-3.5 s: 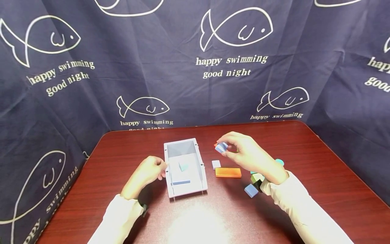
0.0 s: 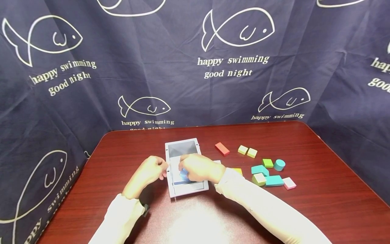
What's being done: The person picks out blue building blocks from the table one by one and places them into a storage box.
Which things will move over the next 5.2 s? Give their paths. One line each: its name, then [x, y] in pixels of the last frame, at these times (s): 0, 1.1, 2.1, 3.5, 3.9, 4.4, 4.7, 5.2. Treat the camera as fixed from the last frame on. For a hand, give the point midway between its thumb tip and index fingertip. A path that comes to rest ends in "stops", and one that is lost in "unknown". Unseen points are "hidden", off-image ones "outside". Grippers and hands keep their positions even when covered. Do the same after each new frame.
right hand: [189, 173] [187, 170] [197, 155] [237, 169] [244, 179] [250, 190] stops

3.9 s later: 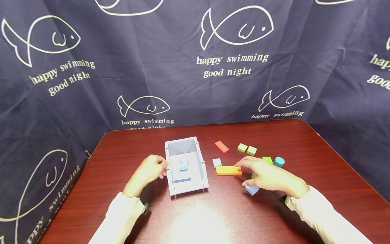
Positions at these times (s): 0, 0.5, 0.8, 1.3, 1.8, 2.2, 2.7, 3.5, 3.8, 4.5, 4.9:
blue cube block: [252, 189] [250, 187] [251, 186] [251, 183] [250, 182] [250, 183] [250, 183] [249, 182] [249, 179] [248, 166] [236, 163]
right hand: [243, 177] [250, 188] [252, 191] [251, 190] [250, 190] [249, 190] [250, 190] [249, 189] [248, 185] [247, 168] [235, 165]

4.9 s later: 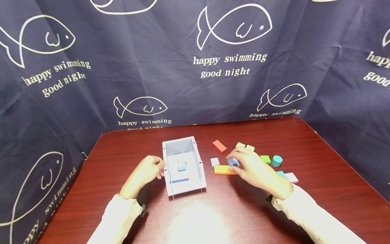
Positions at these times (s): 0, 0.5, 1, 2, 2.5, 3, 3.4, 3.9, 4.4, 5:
blue cube block: [233, 163] [217, 157] [200, 155] [183, 162] [181, 168] [182, 174] stops
right hand: [232, 165] [215, 160] [199, 157] [182, 164] [183, 168] [186, 174] [187, 176] stops

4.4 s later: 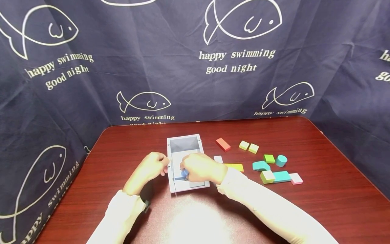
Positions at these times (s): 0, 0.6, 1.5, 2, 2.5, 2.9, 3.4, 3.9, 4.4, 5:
right hand: [189, 174] [189, 175] [184, 168] [192, 161] [203, 148] [209, 145] [213, 149] [217, 160] stops

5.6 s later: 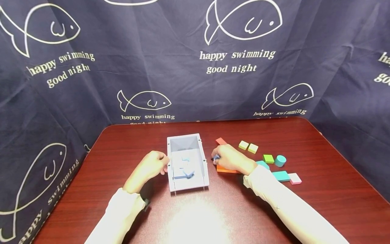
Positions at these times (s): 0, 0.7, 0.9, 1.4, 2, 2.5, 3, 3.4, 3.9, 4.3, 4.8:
flat light blue square block: [216, 159] [217, 158] [217, 158] [217, 158] [213, 153] [212, 152] [210, 148] [206, 146] [200, 148] [194, 151] [190, 154]
right hand: [217, 160] [217, 160] [217, 160] [217, 159] [214, 152] [213, 150] [211, 148] [207, 146] [200, 151] [195, 154] [190, 155]

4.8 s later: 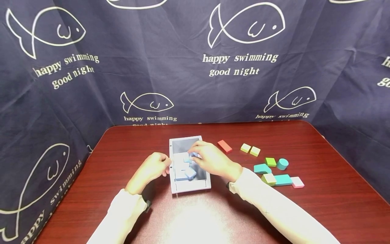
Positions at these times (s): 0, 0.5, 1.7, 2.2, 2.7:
right hand: [192, 157] [197, 159] [194, 168] [194, 170] unknown

